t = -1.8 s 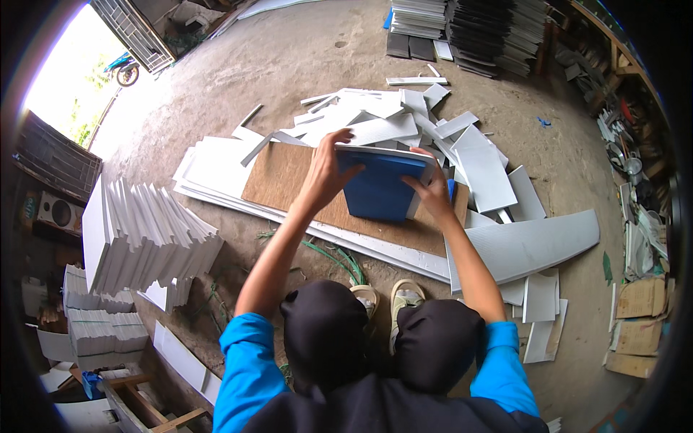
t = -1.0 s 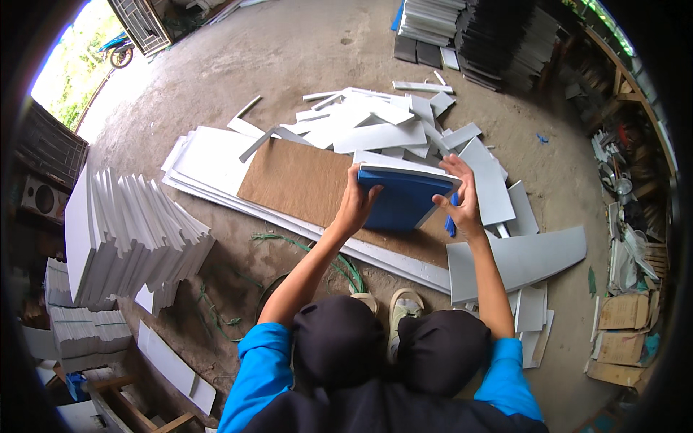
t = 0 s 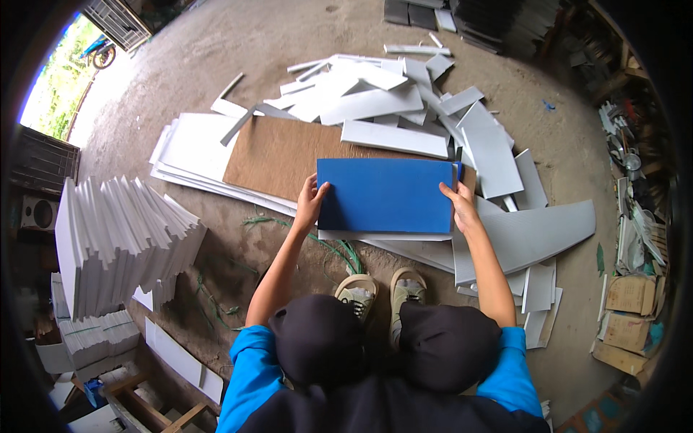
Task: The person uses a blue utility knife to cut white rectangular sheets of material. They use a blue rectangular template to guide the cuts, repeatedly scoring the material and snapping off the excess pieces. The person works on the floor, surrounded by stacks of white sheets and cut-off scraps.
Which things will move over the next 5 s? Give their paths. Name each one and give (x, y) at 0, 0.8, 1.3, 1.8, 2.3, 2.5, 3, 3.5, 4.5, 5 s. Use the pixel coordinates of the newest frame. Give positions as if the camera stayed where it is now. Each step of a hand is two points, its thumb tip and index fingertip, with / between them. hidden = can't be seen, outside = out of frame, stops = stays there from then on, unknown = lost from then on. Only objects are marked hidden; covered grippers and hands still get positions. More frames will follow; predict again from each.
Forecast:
blue rectangular template: (384, 195) (374, 204) (373, 205) (375, 204) (370, 199) (371, 200) (366, 197) stops
white rectangular foam sheet: (384, 236) (382, 237) (380, 236) (381, 235) (391, 236) (394, 237) (412, 232) (414, 230) (399, 230) (396, 231)
blue utility knife: (459, 169) (459, 169) (459, 169) (459, 169) (459, 169) (459, 169) (460, 192) (457, 204) (440, 195) (430, 177)
left hand: (327, 182)/(323, 172) (325, 205)/(311, 187) (325, 211)/(312, 191) (379, 198)/(371, 171) (415, 199)/(415, 169) (413, 199)/(419, 182) (411, 237)/(415, 200) (406, 236)/(417, 197) (416, 224)/(414, 176) (417, 227)/(415, 174)
right hand: (441, 183)/(440, 179) (426, 203)/(442, 179) (425, 205)/(441, 182) (423, 207)/(437, 181) (432, 199)/(443, 180) (447, 188)/(466, 172) (458, 196)/(451, 185) (460, 198)/(451, 219) (437, 206)/(440, 203) (430, 182)/(434, 181)

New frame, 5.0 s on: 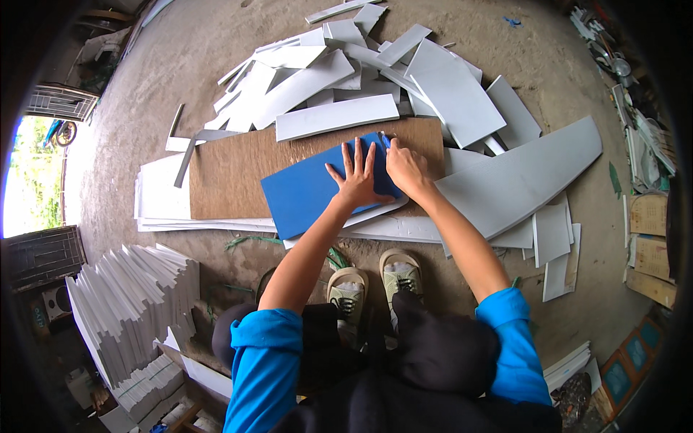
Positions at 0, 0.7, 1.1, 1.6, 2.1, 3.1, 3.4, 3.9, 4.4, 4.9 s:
blue utility knife: (388, 145) (392, 170) (412, 209) (385, 142) (395, 178) (394, 161) (403, 188) (416, 190) (394, 155) (413, 203)
right hand: (389, 150)/(396, 147) (396, 178)/(400, 178) (416, 214)/(421, 208) (388, 146)/(391, 144) (400, 186)/(401, 186) (382, 147)/(386, 151) (392, 179)/(394, 187) (414, 194)/(419, 194) (383, 148)/(387, 158) (405, 195)/(405, 199)

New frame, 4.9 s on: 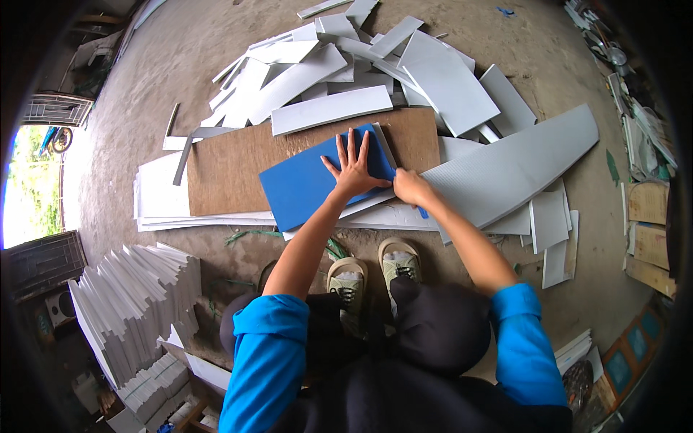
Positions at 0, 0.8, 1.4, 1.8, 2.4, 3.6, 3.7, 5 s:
blue rectangular template: (327, 179) (330, 179) (330, 179) (303, 167) (295, 147) (332, 225) stops
white rectangular foam sheet: (360, 207) (354, 209) (325, 148) (267, 149) (272, 139) (293, 157) (294, 157) (306, 157)
blue utility knife: (409, 192) (431, 164) (410, 125) (415, 117) (403, 93) (434, 122) (433, 123) (405, 147)
right hand: (401, 184)/(402, 188) (426, 161)/(432, 164) (384, 136)/(397, 126) (386, 141)/(399, 124) (372, 106)/(389, 90) (433, 136)/(434, 129) (430, 139)/(434, 133) (407, 165)/(417, 166)

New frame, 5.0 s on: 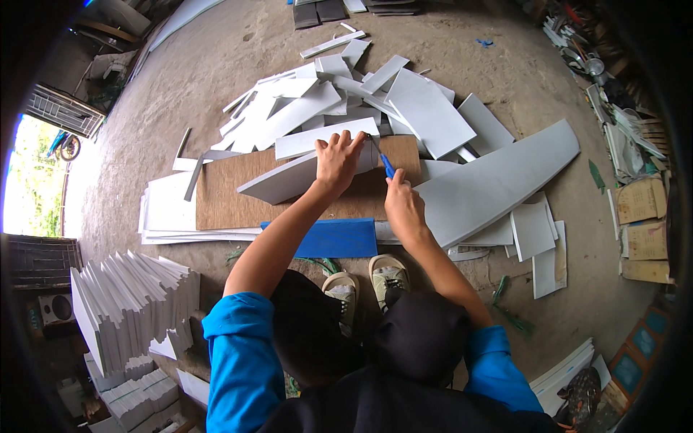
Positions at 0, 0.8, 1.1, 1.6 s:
white rectangular foam sheet: (303, 175) (301, 176) (297, 172) (315, 146)
blue utility knife: (387, 166) (385, 187) (393, 175) (416, 158)
thin white foam offcut strip: hidden (399, 160) (421, 160) (421, 160)
left hand: (358, 148)/(360, 137) (357, 153)/(360, 140) (346, 141)/(347, 125) (271, 173)/(255, 169)
right hand: (389, 180)/(398, 181) (384, 189)/(388, 190) (393, 183)/(398, 185) (414, 161)/(410, 172)

